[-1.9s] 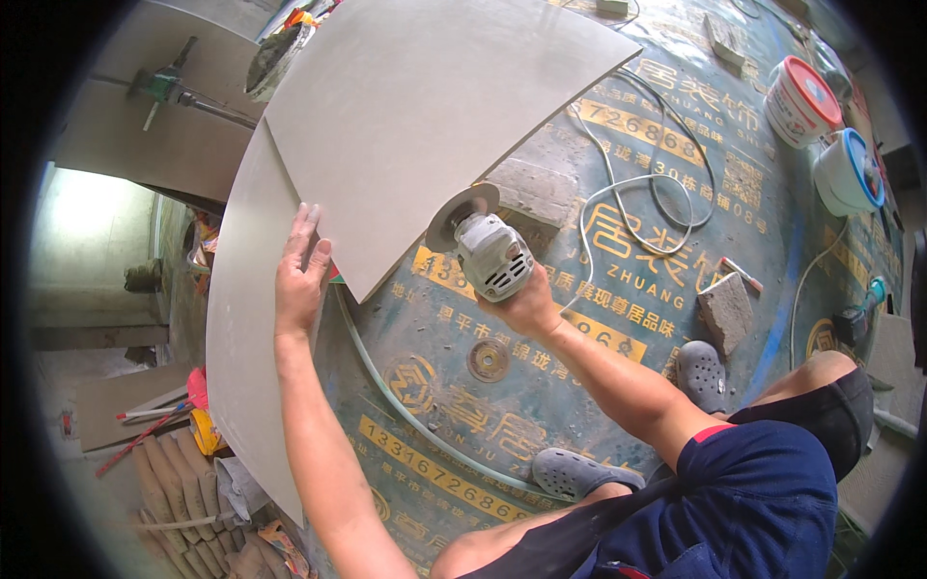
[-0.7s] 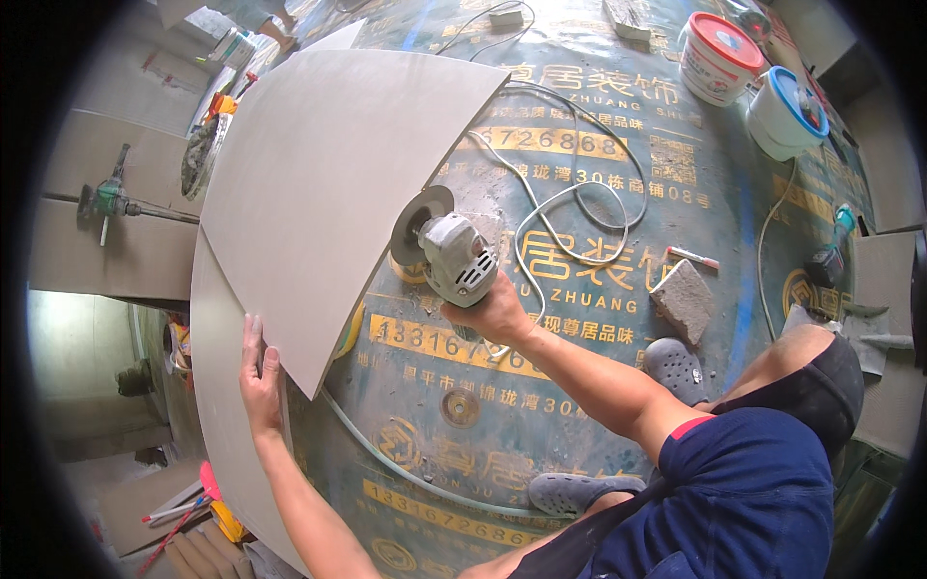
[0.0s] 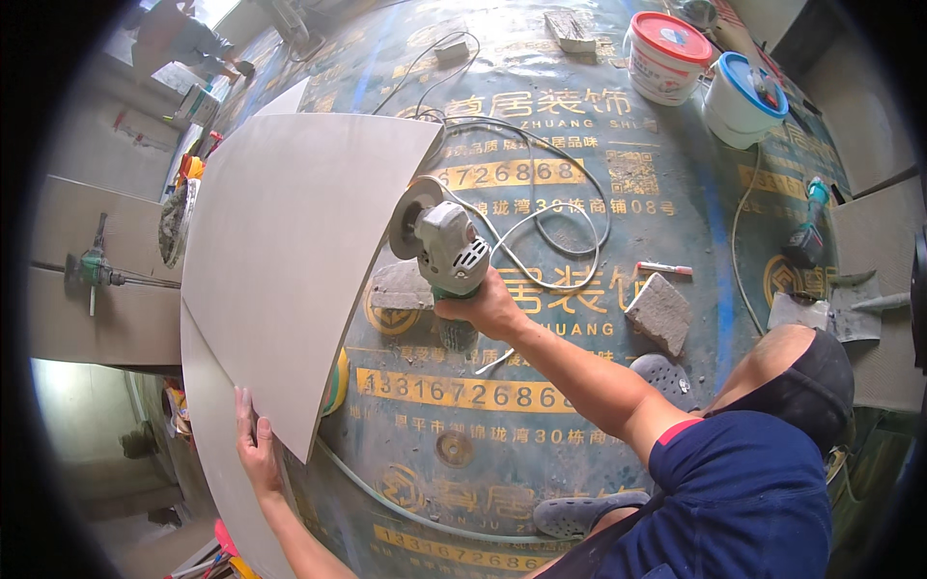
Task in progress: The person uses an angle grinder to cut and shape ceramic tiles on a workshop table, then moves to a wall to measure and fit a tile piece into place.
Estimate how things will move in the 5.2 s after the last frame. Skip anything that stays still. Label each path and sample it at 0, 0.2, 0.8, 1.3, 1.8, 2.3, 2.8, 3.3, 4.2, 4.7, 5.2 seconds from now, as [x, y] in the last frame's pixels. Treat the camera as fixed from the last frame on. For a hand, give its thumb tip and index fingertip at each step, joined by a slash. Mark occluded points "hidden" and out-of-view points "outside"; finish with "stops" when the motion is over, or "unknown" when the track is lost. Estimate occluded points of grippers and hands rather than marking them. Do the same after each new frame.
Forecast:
green and silver angle grinder: [450, 258] [455, 244] [468, 220] [464, 225] [453, 243] [440, 287] [424, 338] [400, 396] [391, 417] [384, 432] [383, 429]
light grey cut ceramic tile: [287, 246] [286, 246] [285, 245] [286, 245] [287, 245] [290, 256] [293, 262] [290, 270] [285, 284] stops
right hand: [438, 310]/[439, 271] [440, 296]/[440, 261] [451, 263]/[451, 234] [448, 266]/[448, 236] [441, 294]/[440, 258] [429, 340]/[427, 297] [419, 378]/[413, 342] [403, 424]/[395, 377] [398, 443]/[388, 393] [396, 445]/[384, 403] [395, 444]/[385, 402]

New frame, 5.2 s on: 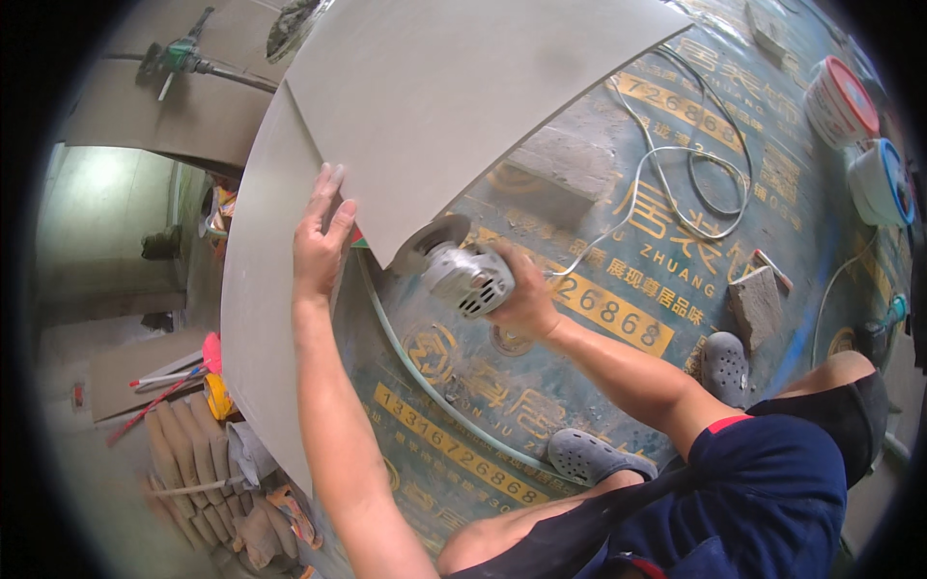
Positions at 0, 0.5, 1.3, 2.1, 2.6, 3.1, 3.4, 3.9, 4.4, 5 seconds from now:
green and silver angle grinder: [469, 276] [504, 245] [607, 157] [683, 112] [713, 126] [706, 166] [649, 235] [502, 344] [492, 331] [534, 296]
light grey cut ceramic tile: [442, 84] [444, 75] [449, 59] [447, 55] [446, 52] [446, 56] [463, 71] stops
right hand: [472, 298]/[488, 248] [484, 282]/[504, 225] [556, 205]/[567, 168] [639, 139]/[630, 111] [689, 144]/[650, 117] [672, 191]/[624, 168] [636, 252]/[593, 247] [574, 309]/[552, 306] [543, 320]/[552, 313] [655, 189]/[653, 189]

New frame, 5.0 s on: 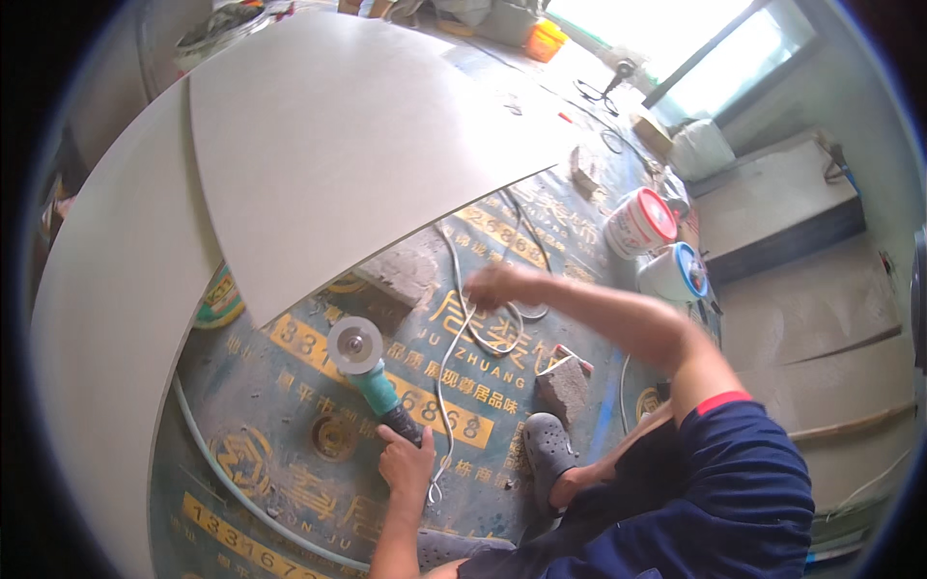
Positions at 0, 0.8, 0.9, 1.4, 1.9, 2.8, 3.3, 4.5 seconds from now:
green and silver angle grinder: [378, 389] [402, 367] [402, 367] [402, 367] [402, 367] hidden hidden hidden
light grey cut ceramic tile: [348, 138] [348, 138] [348, 138] [348, 138] [319, 133] [405, 25] outside outside
left hand: [429, 430]/[381, 429] [392, 493]/[359, 483] [394, 507]/[365, 499] [319, 524]/[306, 532] [216, 317]/[206, 359] [164, 223]/[168, 310] outside outside
right hand: [472, 300]/[469, 301] [562, 169]/[575, 191] [589, 170]/[591, 191] [704, 343]/[706, 349] [521, 163]/[519, 188] [504, 62]/[530, 98] outside outside

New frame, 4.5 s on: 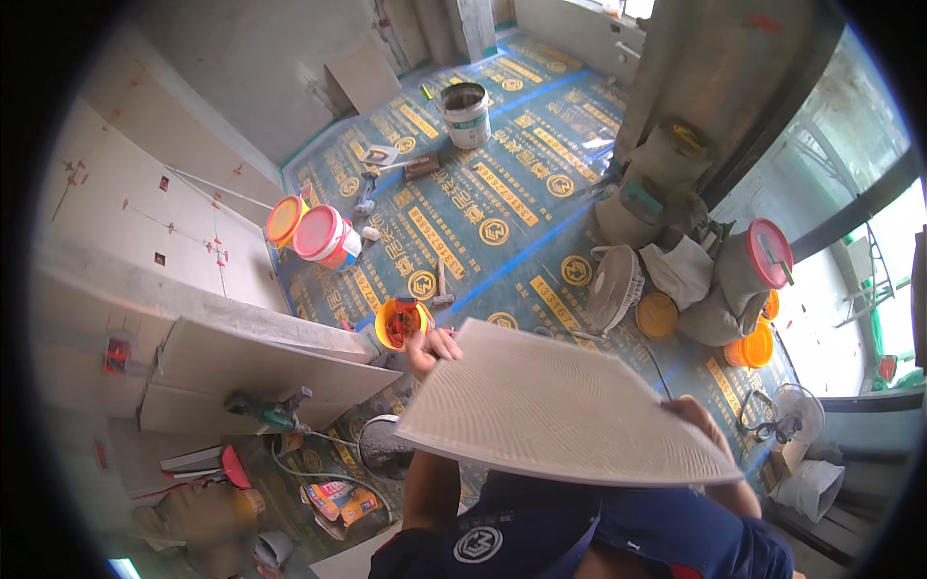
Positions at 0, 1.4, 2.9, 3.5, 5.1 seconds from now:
light grey cut ceramic tile: [558, 410] [384, 123] [323, 117] [309, 147] [297, 157]
left hand: [415, 332]/[435, 347] [307, 150]/[316, 146] [302, 140]/[308, 142] [297, 165]/[298, 166] [291, 173]/[293, 173]
right hand: [666, 409]/[658, 400] [423, 73]/[426, 78] [307, 79]/[310, 81] [287, 118]/[289, 122] [278, 122]/[278, 127]

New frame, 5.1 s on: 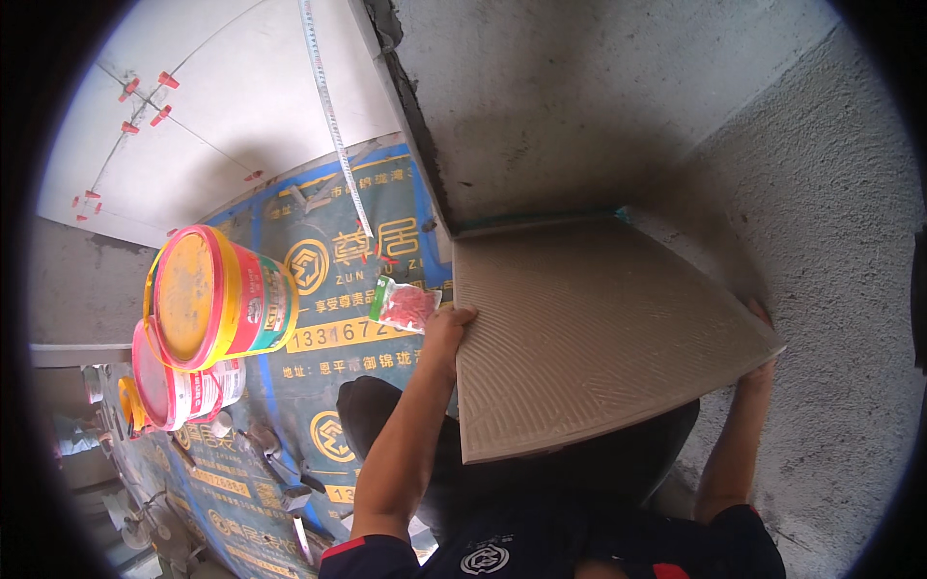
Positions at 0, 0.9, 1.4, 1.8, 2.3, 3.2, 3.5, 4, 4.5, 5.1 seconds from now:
light grey cut ceramic tile: [587, 321] [599, 270] [585, 171] [578, 135] [565, 119] [560, 123] [552, 137] [555, 133] [554, 118] [592, 104]
left hand: [472, 308]/[478, 311] [468, 255]/[473, 254] [410, 172]/[432, 178] [459, 111]/[395, 89] [441, 136]/[405, 99] [415, 120]/[400, 86] [410, 121]/[404, 107] [419, 104]/[415, 92] [412, 107]/[403, 110] [436, 126]/[423, 94]
right hand: [762, 311]/[743, 299] [782, 235]/[761, 219] [765, 159]/[737, 168] [729, 120]/[724, 137] [697, 118]/[714, 130] [672, 139]/[693, 140] [672, 143]/[684, 151] [674, 147]/[683, 155] [665, 141]/[672, 152] [679, 144]/[689, 150]

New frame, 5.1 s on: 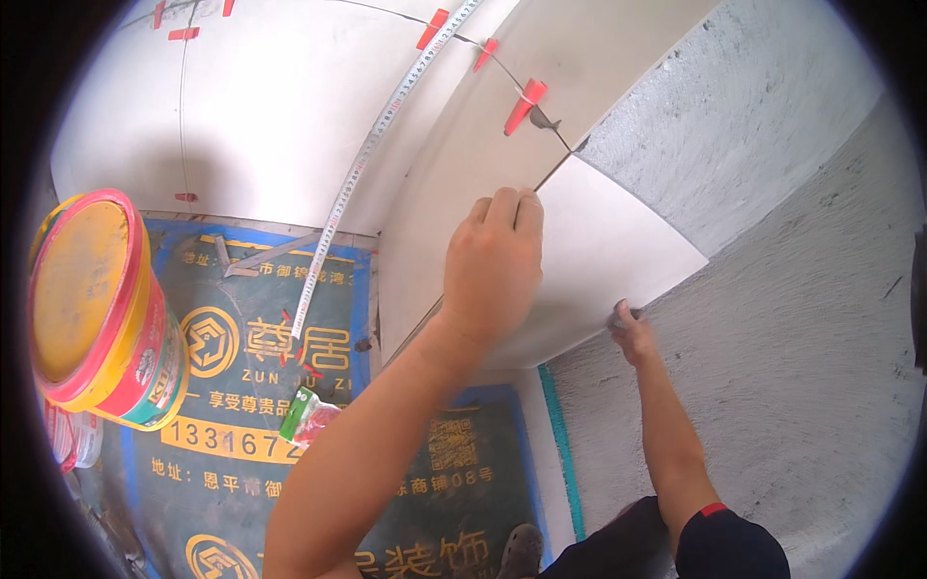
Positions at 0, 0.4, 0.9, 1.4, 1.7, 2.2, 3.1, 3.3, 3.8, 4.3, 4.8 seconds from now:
light grey cut ceramic tile: [587, 261] [603, 262] [598, 258] [540, 265] [526, 274] [536, 274] [551, 258] [558, 260] [567, 263] [568, 267] [559, 268]
left hand: [521, 237]/[528, 202] [533, 250]/[539, 198] [527, 255]/[533, 202] [434, 304]/[417, 300] [423, 302]/[417, 302] [435, 304]/[422, 303] [430, 302]/[424, 302] [447, 305]/[433, 305] [439, 306]/[440, 305] [438, 308]/[441, 305] [481, 291]/[463, 263]

